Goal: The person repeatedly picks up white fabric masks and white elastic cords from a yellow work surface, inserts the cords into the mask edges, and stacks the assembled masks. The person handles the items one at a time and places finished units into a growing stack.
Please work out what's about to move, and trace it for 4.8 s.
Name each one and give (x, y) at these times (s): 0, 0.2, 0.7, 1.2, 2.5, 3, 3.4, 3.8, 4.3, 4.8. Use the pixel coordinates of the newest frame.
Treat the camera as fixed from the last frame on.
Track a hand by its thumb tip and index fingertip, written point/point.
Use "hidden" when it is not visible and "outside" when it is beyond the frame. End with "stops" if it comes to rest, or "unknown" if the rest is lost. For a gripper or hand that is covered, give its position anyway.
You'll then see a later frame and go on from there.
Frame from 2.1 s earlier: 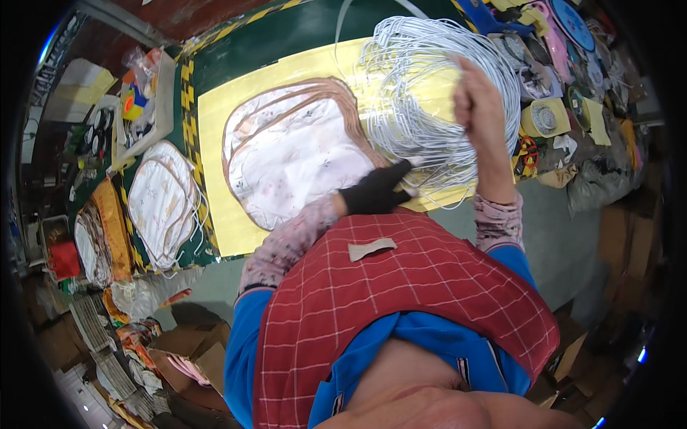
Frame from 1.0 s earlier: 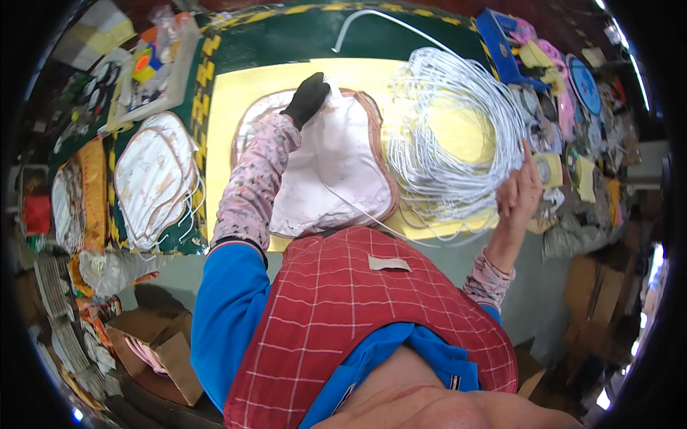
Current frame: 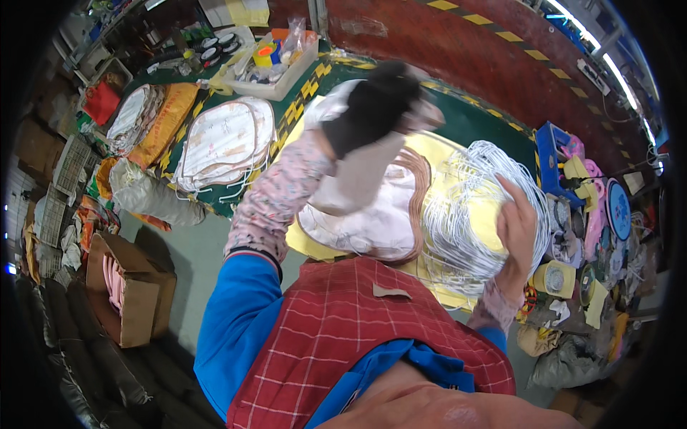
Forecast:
white printed fabric cover with brown trim: (360, 156) (417, 154) (414, 134) (450, 158) (233, 142) stops
white printed fabric cover with brown trim: (370, 220) (370, 220) (370, 220) (370, 220) (370, 220) (370, 220) (370, 220) (388, 163) (382, 132) (374, 134)
long white cord: (502, 177) (514, 168) (507, 186) (530, 210) hidden hidden hidden hidden hidden hidden
long white cord: hidden hidden hidden hidden (537, 256) (542, 219) (531, 201) (541, 226) (539, 207) (539, 206)
left hand: (408, 85)/(417, 86) (441, 120)/(449, 109) (366, 97)/(363, 85) (348, 111)/(351, 73) (349, 193)/(351, 176) (428, 271)/(439, 269) (399, 184)/(404, 176) (400, 133)/(404, 132) (350, 110)/(361, 99) (348, 110)/(357, 101)
right hand: (507, 199)/(500, 176) (501, 184)/(495, 158) (496, 188)/(490, 172) (518, 203)/(515, 190) (539, 251)/(535, 249) (552, 195)/(530, 187) (527, 219)/(529, 204) (543, 245)/(539, 230) (545, 224)/(538, 205) (542, 229)/(533, 207)

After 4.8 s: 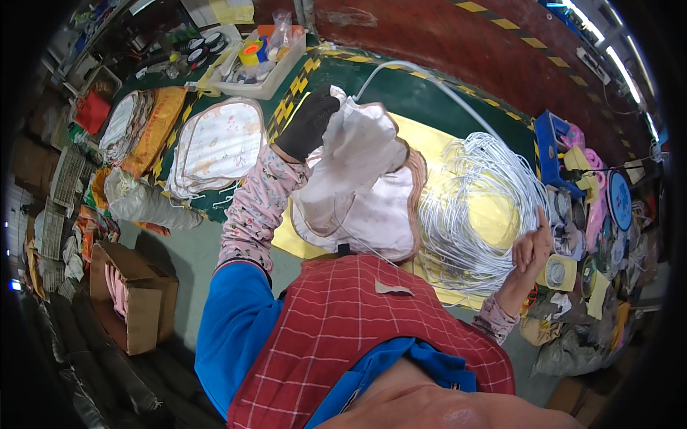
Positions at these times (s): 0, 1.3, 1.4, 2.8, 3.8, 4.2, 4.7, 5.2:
white printed fabric cover with brown trim: (349, 161) (369, 161) (416, 153) (261, 99) (205, 174) stops
white printed fabric cover with brown trim: (374, 214) (374, 214) (374, 214) (374, 214) (374, 214) (374, 214) (376, 164) (352, 165)
long white cord: (539, 207) (468, 157) (527, 197) hidden hidden hidden hidden hidden
long white cord: hidden hidden hidden hidden (559, 217) (520, 210) (536, 227) (490, 189)
left hand: (333, 111)/(342, 102) (432, 141)/(444, 115) (353, 90)/(357, 61) (226, 145)/(220, 133) (392, 264)/(403, 259) (391, 173)/(397, 170) (368, 103)/(371, 101) (477, 198)/(482, 184)
right hand: (541, 231)/(533, 208) (470, 186)/(465, 161) (504, 206)/(500, 173) (498, 220)/(495, 214) (563, 217)/(549, 188) (511, 226)/(517, 207) (539, 246)/(534, 227) (477, 195)/(467, 169)

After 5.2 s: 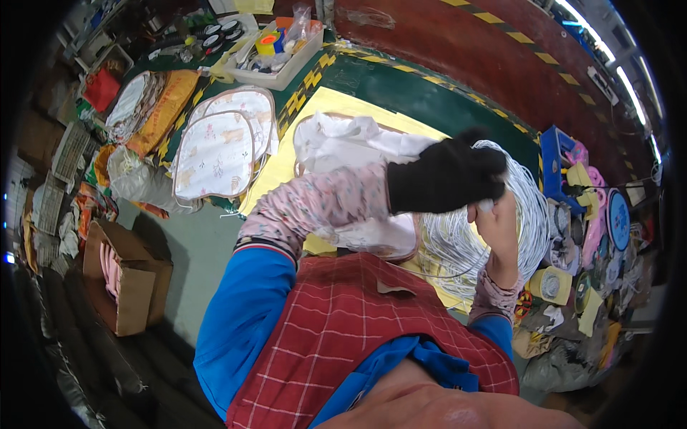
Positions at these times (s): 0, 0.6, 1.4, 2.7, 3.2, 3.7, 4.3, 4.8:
white printed fabric cover with brown trim: (370, 156) (424, 152) (406, 99) (234, 137) stops
white printed fabric cover with brown trim: (370, 234) (370, 234) (370, 234) (370, 234) (370, 234) (370, 234) (400, 161) (443, 148)
long white cord: (499, 193) (520, 197) (525, 170) hidden hidden hidden hidden hidden
long white cord: hidden hidden hidden (516, 285) (483, 205) (528, 192) (547, 234) (510, 201)
left hand: (488, 199)/(494, 186) (387, 100)/(391, 89) (317, 88)/(323, 77) (376, 205)/(385, 191) (435, 285)/(454, 279) (390, 215)/(395, 212) (400, 106)/(405, 106) (431, 101)/(437, 99)
right hand: (487, 197)/(479, 172) (488, 213)/(496, 184) (526, 152)/(512, 148) (515, 279)/(514, 284) (494, 207)/(482, 193) (533, 205)/(531, 193) (549, 249)/(544, 232) (508, 222)/(503, 199)

